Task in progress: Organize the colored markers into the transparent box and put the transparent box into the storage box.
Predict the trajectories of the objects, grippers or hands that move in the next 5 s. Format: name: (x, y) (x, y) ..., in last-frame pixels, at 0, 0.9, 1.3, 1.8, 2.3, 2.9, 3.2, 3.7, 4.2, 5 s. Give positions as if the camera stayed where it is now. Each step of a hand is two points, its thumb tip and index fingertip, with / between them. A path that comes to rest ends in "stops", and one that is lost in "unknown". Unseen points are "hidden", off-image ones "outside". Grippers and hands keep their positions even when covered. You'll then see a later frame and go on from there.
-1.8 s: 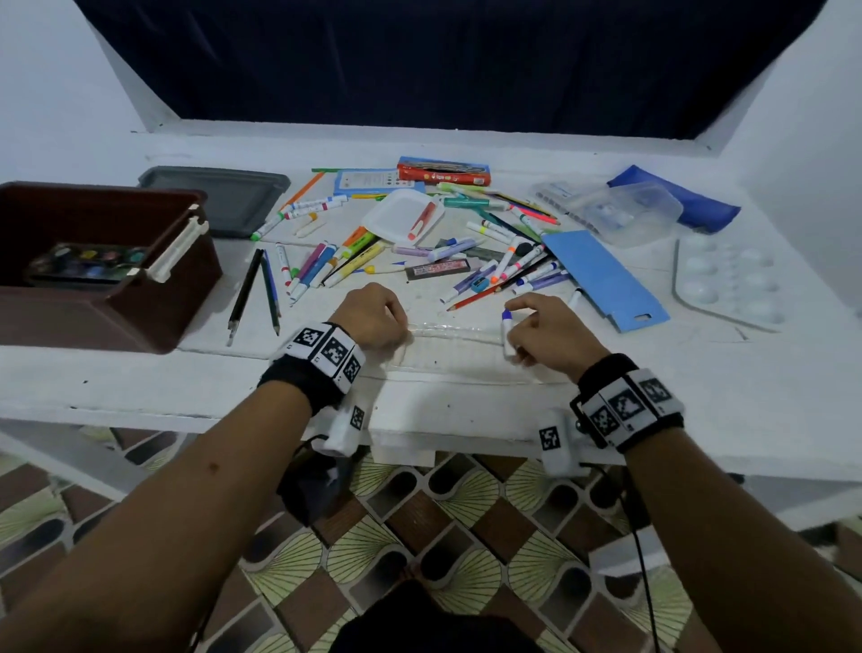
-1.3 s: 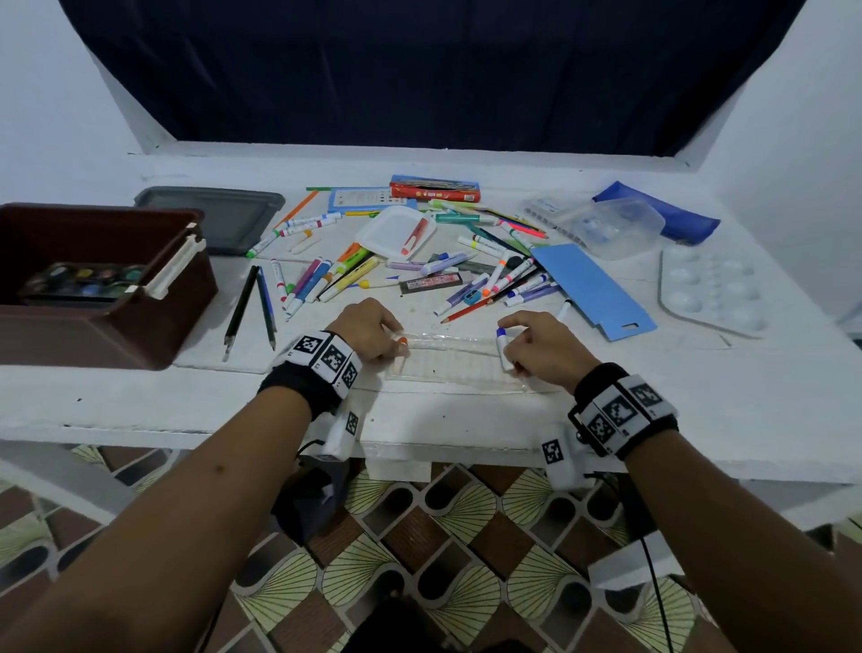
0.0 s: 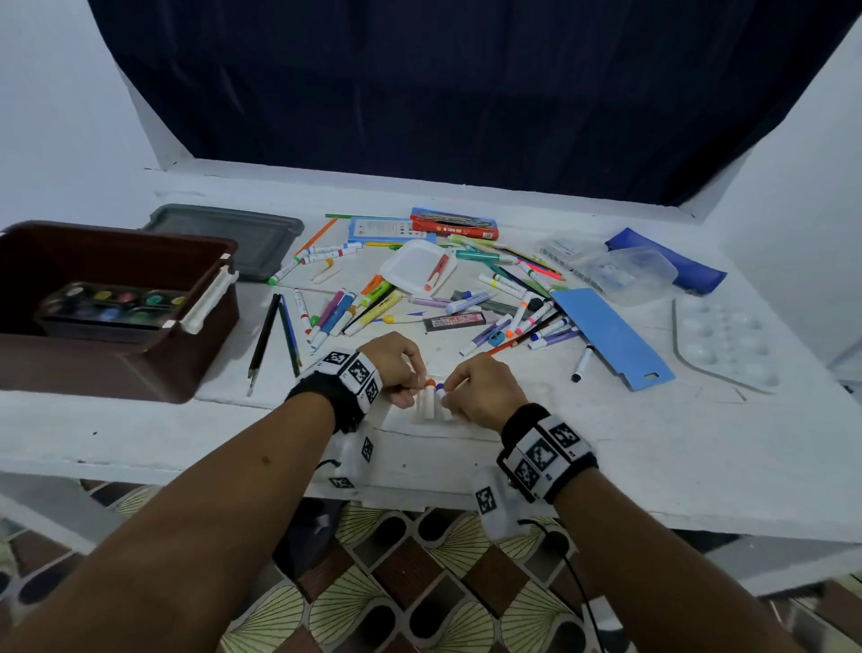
tan-tipped white crayon: hidden hidden hidden hidden hidden (368, 310) (412, 339) (445, 401) (439, 406) (439, 405)
yellow-tipped white crayon: (403, 319) (403, 319) (403, 319) (403, 319) (391, 323) (407, 311) (465, 357) (491, 393) (478, 390) (474, 394)
left hand: (414, 385)/(419, 381) (422, 384)/(419, 379) (378, 338)/(382, 346) (342, 316)/(333, 311) (352, 317)/(339, 308) (370, 318)/(367, 314) (412, 349)/(420, 333) (457, 387)/(459, 386) (448, 394)/(447, 383) (441, 391)/(440, 383)
right hand: (443, 398)/(446, 395) (441, 399)/(446, 393) (428, 357)/(432, 363) (404, 306)/(409, 315) (403, 323)/(402, 318) (404, 320)/(411, 314) (456, 361)/(464, 363) (487, 396)/(490, 404) (476, 391)/(478, 394) (470, 390)/(472, 390)

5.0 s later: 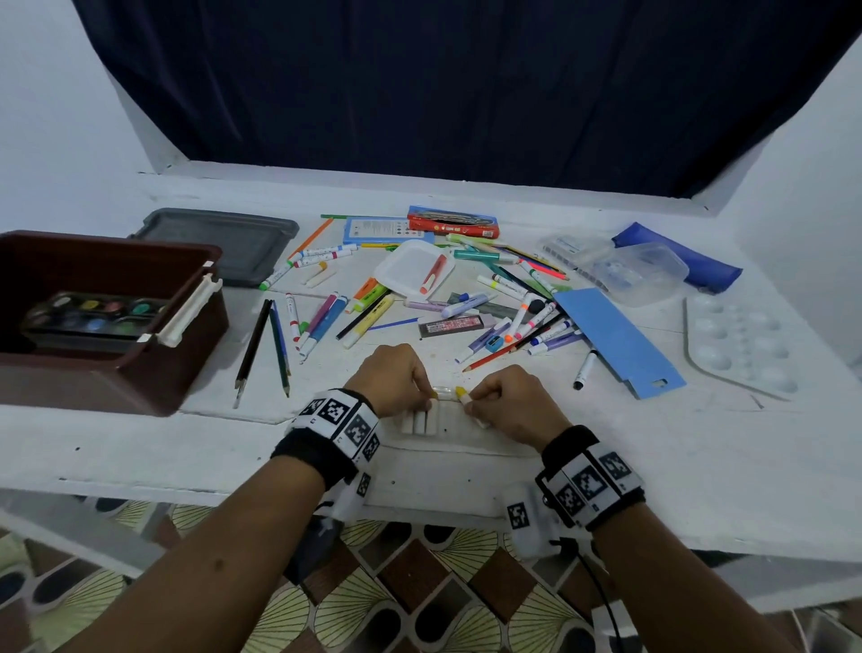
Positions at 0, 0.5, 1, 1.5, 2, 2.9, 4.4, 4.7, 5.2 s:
yellow-tipped white crayon: (469, 404) (448, 413) (442, 417) stops
amber-tipped white crayon: (319, 275) (319, 275) (319, 275) (319, 275) (319, 275) hidden (416, 395) (459, 395) (459, 408)
all-white crayon: hidden hidden hidden hidden hidden (317, 267) (488, 411) (517, 415) (505, 414)
clear plastic crayon tray: (451, 420) (449, 419) (448, 421) (450, 421) (469, 420) stops
left hand: (433, 402)/(433, 393) (424, 396)/(423, 381) (423, 401)/(420, 384) (425, 400)/(423, 382) (335, 314)/(341, 324) (310, 275)/(304, 272) (412, 410)/(427, 380) (454, 412)/(471, 380) (455, 408)/(460, 391)
right hand: (464, 401)/(467, 400) (437, 414)/(450, 404) (449, 418)/(450, 410) (446, 416)/(451, 404) (389, 332)/(399, 341) (338, 276)/(335, 271) (485, 432)/(492, 444) (517, 433)/(520, 444) (507, 429)/(517, 445)

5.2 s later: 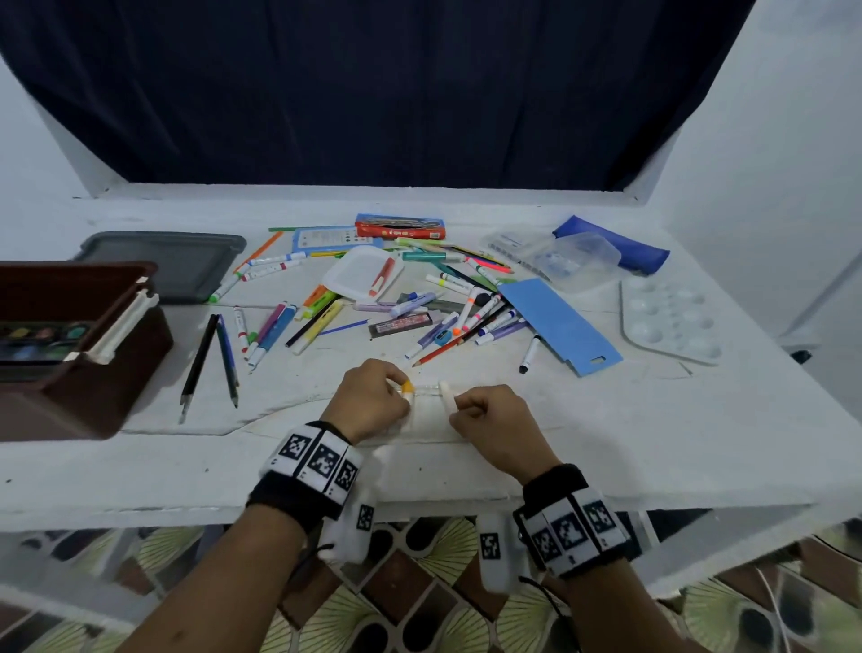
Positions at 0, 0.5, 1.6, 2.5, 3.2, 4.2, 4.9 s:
amber-tipped white crayon: (407, 400) (403, 423) (403, 412) stops
all-white crayon: (448, 400) (447, 401) (437, 401) (411, 411) (413, 412) (418, 405) (418, 405)
clear plastic crayon tray: (426, 413) (426, 413) (426, 413) (401, 412) (406, 413) (421, 412) (421, 412)
left hand: (404, 401)/(409, 384) (400, 407)/(403, 411) (404, 390)/(385, 387) (376, 401)/(376, 387) (381, 398)/(373, 383) (437, 272)/(434, 278) (456, 278)/(466, 257)
right hand: (453, 415)/(461, 427) (455, 414)/(469, 430) (443, 411)/(438, 398) (405, 414)/(409, 403) (410, 408)/(418, 416) (520, 279)/(526, 285) (538, 282)/(526, 274)

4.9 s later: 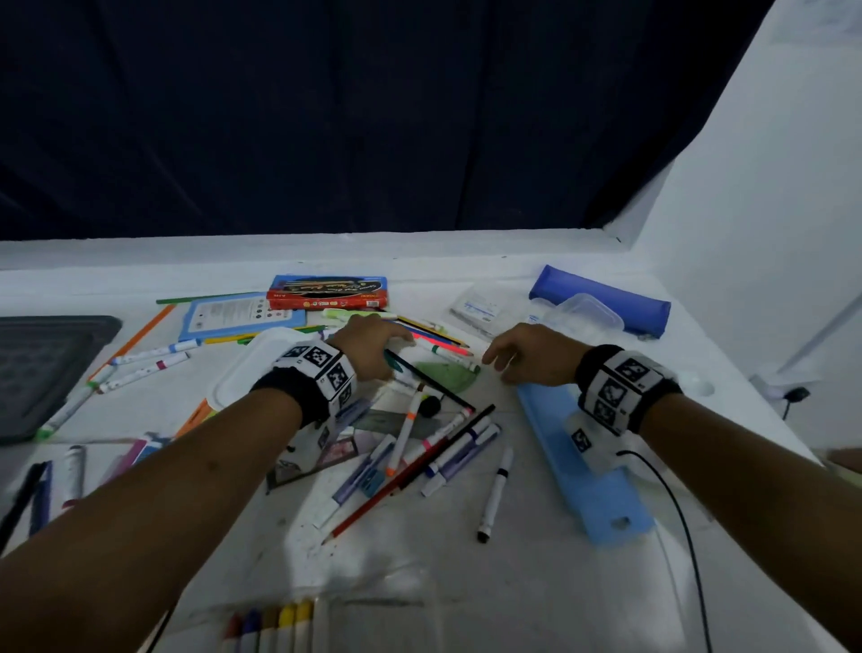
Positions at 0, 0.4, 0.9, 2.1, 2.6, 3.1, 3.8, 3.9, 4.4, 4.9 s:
black-tipped white crayon: hidden hidden hidden hidden (267, 366) (267, 366) (261, 343) (261, 339) (298, 394) (316, 523)
brown-tipped white crayon: hidden hidden hidden hidden (269, 380) (269, 380) (267, 367) (267, 366) (326, 428) (410, 566)
white square plastic lid: (259, 366) (259, 366) (259, 366) (310, 360) (216, 379) hidden hidden hidden (101, 422) (101, 422)
teal marker: (350, 344) (350, 344) (350, 344) (331, 371) (310, 369) stops
bunch of colored pencils: (431, 337) (431, 337) (431, 337) (401, 371) (398, 366) hidden hidden hidden (415, 349) (415, 349)
left hand: (395, 374)/(410, 340) (406, 425)/(420, 383) (347, 413)/(369, 389) (308, 372)/(319, 364) (210, 369)/(229, 358) (193, 358)/(214, 354) (211, 350)/(220, 347) (208, 352)/(218, 345) (256, 427)/(263, 414) (287, 580)/(291, 560)
right hand: (503, 378)/(487, 365) (473, 418)/(462, 395) (467, 436)/(458, 428) (424, 369)/(416, 362) (354, 358)/(351, 335) (325, 338)/(323, 347) (261, 371)/(269, 369) (266, 375)/(267, 373) (312, 457)/(319, 452) (397, 608)/(408, 587)

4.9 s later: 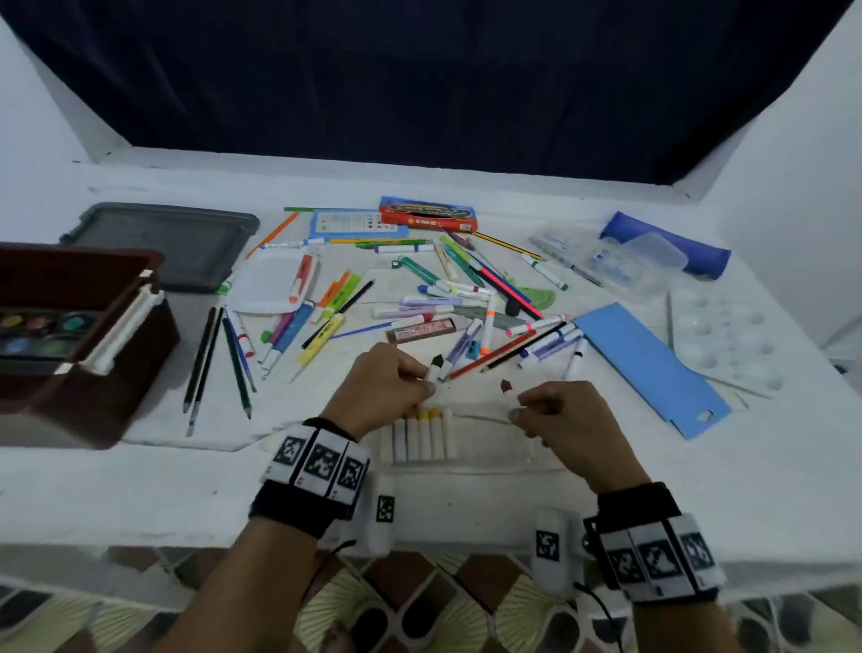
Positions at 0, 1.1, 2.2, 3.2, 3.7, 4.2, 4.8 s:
black-tipped white crayon: (432, 372) (457, 434) stops
brown-tipped white crayon: (512, 399) (502, 433) (475, 432) stops
left hand: (432, 385)/(430, 377) (481, 452)/(460, 428) (431, 478)/(433, 401) (430, 479)/(428, 414) (431, 479)/(433, 405) (392, 341)/(389, 333) (385, 260)/(393, 260)
right hand: (510, 412)/(516, 404) (507, 447)/(510, 444) (473, 439)/(480, 424) (483, 431)/(475, 427) (477, 438)/(475, 428) (435, 326)/(436, 337) (426, 312)/(433, 320)

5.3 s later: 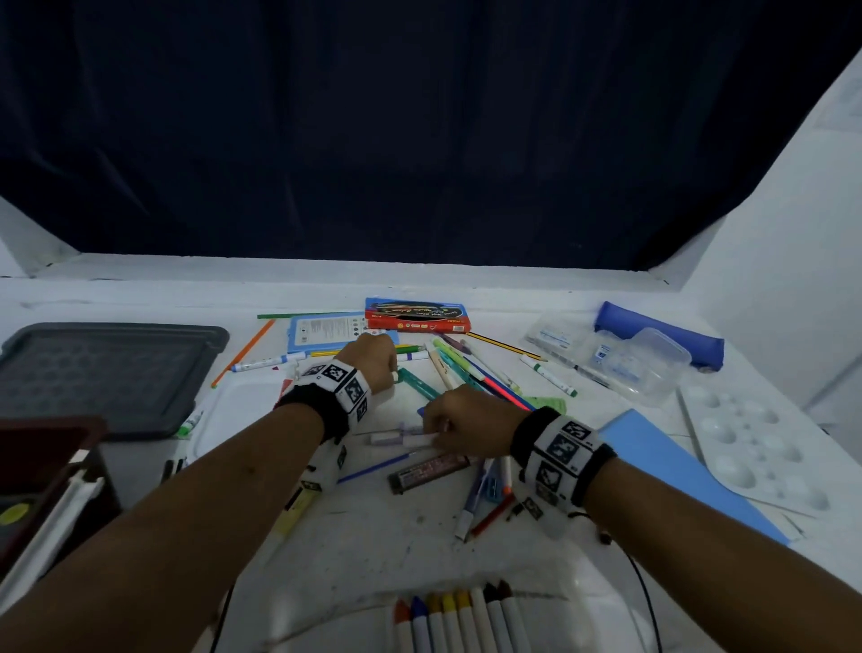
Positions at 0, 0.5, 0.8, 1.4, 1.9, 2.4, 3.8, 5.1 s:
green-tipped white crayon: (395, 376) (430, 372) (468, 458) (528, 638) hidden hidden (529, 621) (529, 621)
red-tipped white crayon: (420, 440) (561, 438) (617, 515) outside outside outside (564, 636) (540, 612)
left hand: (387, 378)/(392, 371) (432, 389)/(435, 368) (472, 471)/(466, 450) (523, 632)/(521, 635) (540, 604)/(515, 577) (556, 599)/(510, 569) outside/(477, 576) outside/(473, 571)
right hand: (437, 438)/(435, 436) (557, 447)/(565, 443) (623, 519)/(625, 515) outside outside outside (549, 613)/(564, 624) (543, 609)/(542, 597)

